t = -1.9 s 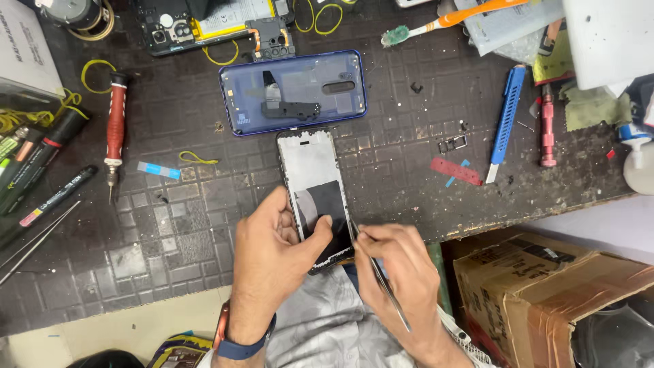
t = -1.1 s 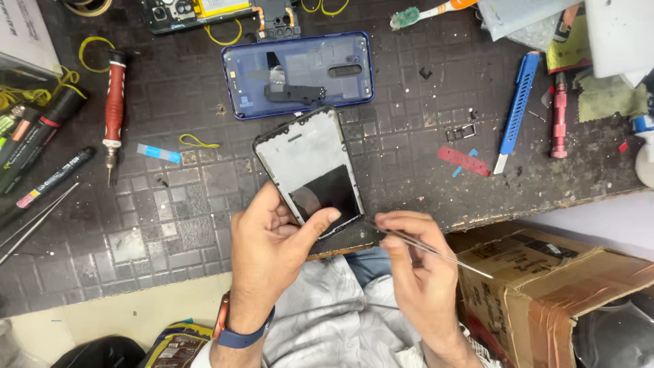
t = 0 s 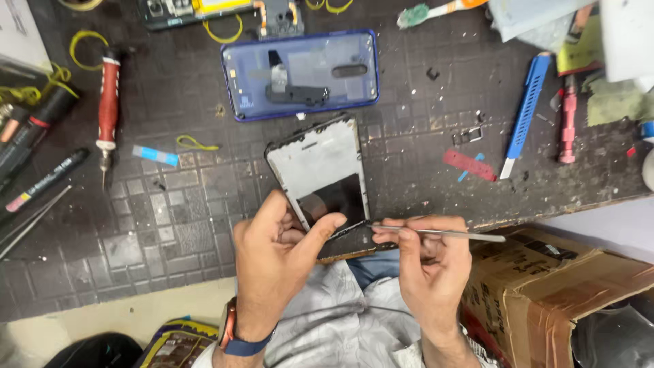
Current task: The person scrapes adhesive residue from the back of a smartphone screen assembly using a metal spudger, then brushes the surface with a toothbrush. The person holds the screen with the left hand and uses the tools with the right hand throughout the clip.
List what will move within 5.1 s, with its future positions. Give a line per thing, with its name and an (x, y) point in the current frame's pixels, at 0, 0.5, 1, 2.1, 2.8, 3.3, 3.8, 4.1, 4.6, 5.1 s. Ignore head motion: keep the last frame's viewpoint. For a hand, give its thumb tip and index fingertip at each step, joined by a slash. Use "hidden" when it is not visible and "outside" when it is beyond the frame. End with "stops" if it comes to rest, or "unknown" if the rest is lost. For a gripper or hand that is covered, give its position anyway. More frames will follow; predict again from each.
smartphone screen assembly: (321, 179) (319, 179) (318, 175) (304, 182) (304, 182) (302, 181) (302, 178) (302, 174) (303, 175) (301, 180)
metal spudger: (436, 232) (428, 233) hidden (397, 240) (387, 246) (390, 262) (387, 262) (388, 259) (385, 264) (433, 281)
left hand: (336, 216)/(316, 204) (336, 215)/(318, 198) (337, 210)/(324, 186) (337, 215)/(319, 205) (335, 216)/(317, 197) (335, 216)/(315, 202) (335, 216)/(318, 205) (335, 214)/(317, 207) (334, 213)/(318, 212) (330, 210)/(316, 195)
right hand: (407, 229)/(415, 221) (395, 233)/(401, 226) (503, 294)/(510, 287) (375, 242)/(376, 234) (358, 248)/(363, 241) (358, 255)/(363, 249) (355, 253)/(359, 247) (351, 251)/(357, 247) (346, 252)/(351, 246) (392, 256)/(404, 252)

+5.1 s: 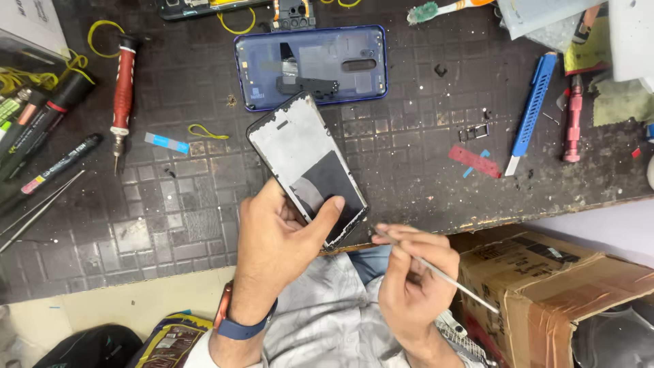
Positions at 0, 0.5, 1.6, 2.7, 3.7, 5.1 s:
smartphone screen assembly: (310, 169) (309, 169) (315, 163) (340, 178) (338, 168) (337, 176)
metal spudger: (435, 270) (416, 262) (441, 224) (468, 256) (421, 190) (436, 202)
left hand: (337, 199)/(324, 184) (338, 198)/(324, 180) (338, 190)/(323, 169) (348, 205)/(324, 200) (356, 219)/(343, 177) (342, 183)/(327, 176)
right hand: (396, 245)/(407, 241) (386, 231)/(393, 227) (396, 211)/(402, 206) (436, 241)/(438, 231) (400, 195)/(412, 182) (412, 205)/(422, 192)

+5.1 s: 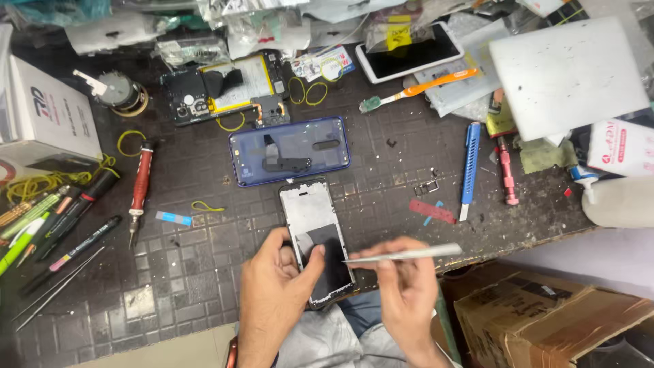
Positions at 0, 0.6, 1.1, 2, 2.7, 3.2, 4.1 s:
metal spudger: (403, 256) (397, 337) (391, 348) (393, 349) (385, 348) (368, 275) (375, 296)
right hand: (383, 260)/(389, 248) (373, 307)/(383, 310) (373, 309)/(372, 312) (374, 308)/(373, 314) (371, 309)/(367, 311) (357, 258)/(353, 253) (362, 277)/(358, 272)

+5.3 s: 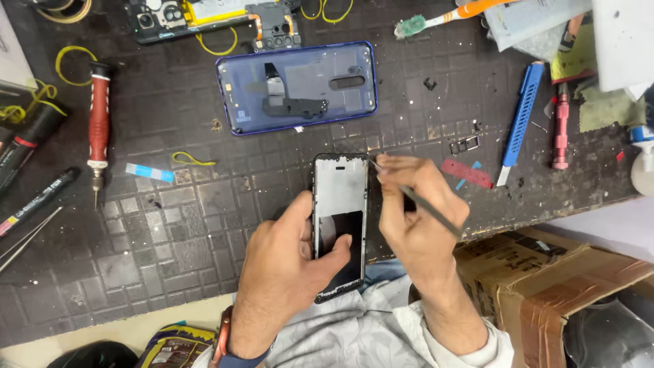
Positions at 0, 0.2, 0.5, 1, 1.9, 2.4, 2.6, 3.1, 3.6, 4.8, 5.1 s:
smartphone screen assembly: (340, 226) (343, 227) (341, 227) (341, 227) (344, 253) (369, 267) (356, 256) (345, 225) (342, 215) stops
metal spudger: (417, 198) (420, 184) (408, 184) (406, 186) (489, 239) (503, 181) (454, 168) (471, 192) (443, 308) (406, 319) (402, 300)
left hand: (348, 237)/(325, 219) (351, 240)/(329, 219) (353, 236)/(339, 205) (350, 238)/(334, 217) (392, 265)/(367, 240) (351, 293)/(321, 225) (376, 250)/(356, 231) (346, 174)/(335, 164) (341, 170)/(330, 159) stops
right hand: (387, 173)/(390, 174) (389, 169)/(393, 169) (364, 165)/(374, 167) (364, 163)/(372, 165) (410, 254)/(446, 259) (412, 235)/(464, 222) (381, 225)/(424, 211) (466, 206)/(446, 202) (409, 284)/(423, 283) (392, 279)/(389, 280) (390, 270)/(387, 269)

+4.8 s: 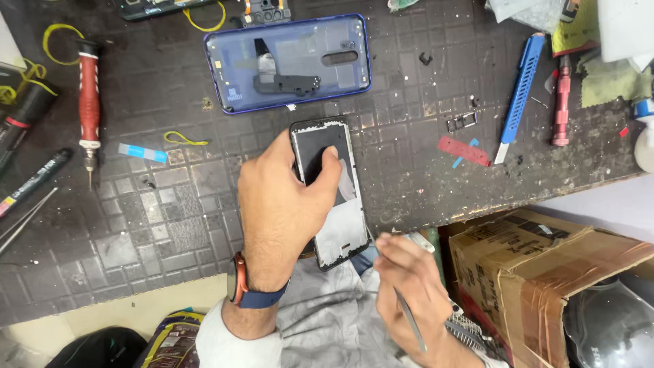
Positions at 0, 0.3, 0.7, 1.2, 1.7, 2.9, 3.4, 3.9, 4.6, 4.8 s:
smartphone screen assembly: (331, 192) (329, 191) (328, 191) (329, 189) (328, 193) (332, 194) (339, 235) (337, 241) stops
metal spudger: (399, 294) (394, 276) (399, 263) (396, 247) (389, 226) (395, 209) (416, 228) (391, 235) (401, 218) (391, 224)
left hand: (331, 149)/(318, 136) (331, 148)/(316, 136) (333, 147)/(311, 141) (332, 149)/(295, 145) (331, 154)/(297, 153) (334, 153)/(295, 148) (340, 188)/(312, 187) (342, 196)/(311, 196) stops
right hand: (385, 256)/(382, 256) (383, 247)/(380, 246) (387, 236)/(382, 234) (381, 220)/(380, 218) (377, 205)/(375, 199) (374, 181)/(375, 180) (383, 209)/(386, 205) (376, 206)/(374, 203) (373, 189)/(370, 190) (368, 190)/(367, 192)

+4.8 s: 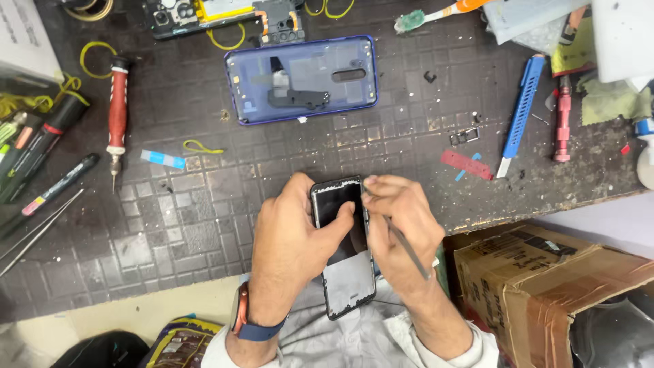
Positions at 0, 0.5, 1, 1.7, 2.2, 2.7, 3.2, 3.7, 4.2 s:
metal spudger: (395, 231) (416, 229) (402, 229) (452, 193) (498, 121) (518, 104) (497, 87) stops
left hand: (350, 202)/(320, 202) (350, 204)/(320, 206) (351, 203)/(322, 204) (353, 202)/(328, 197) (352, 204)/(324, 206) (353, 205)/(327, 207) (354, 205)/(326, 205) (352, 205)/(324, 203) (353, 196)/(323, 182)
right hand: (374, 198)/(373, 199) (381, 192)/(387, 200) (371, 195)/(374, 200) (399, 185)/(417, 159) (451, 140)/(453, 115) (497, 117)/(514, 99) (486, 67)/(497, 52) (480, 20)/(490, 2) (549, 1)/outside

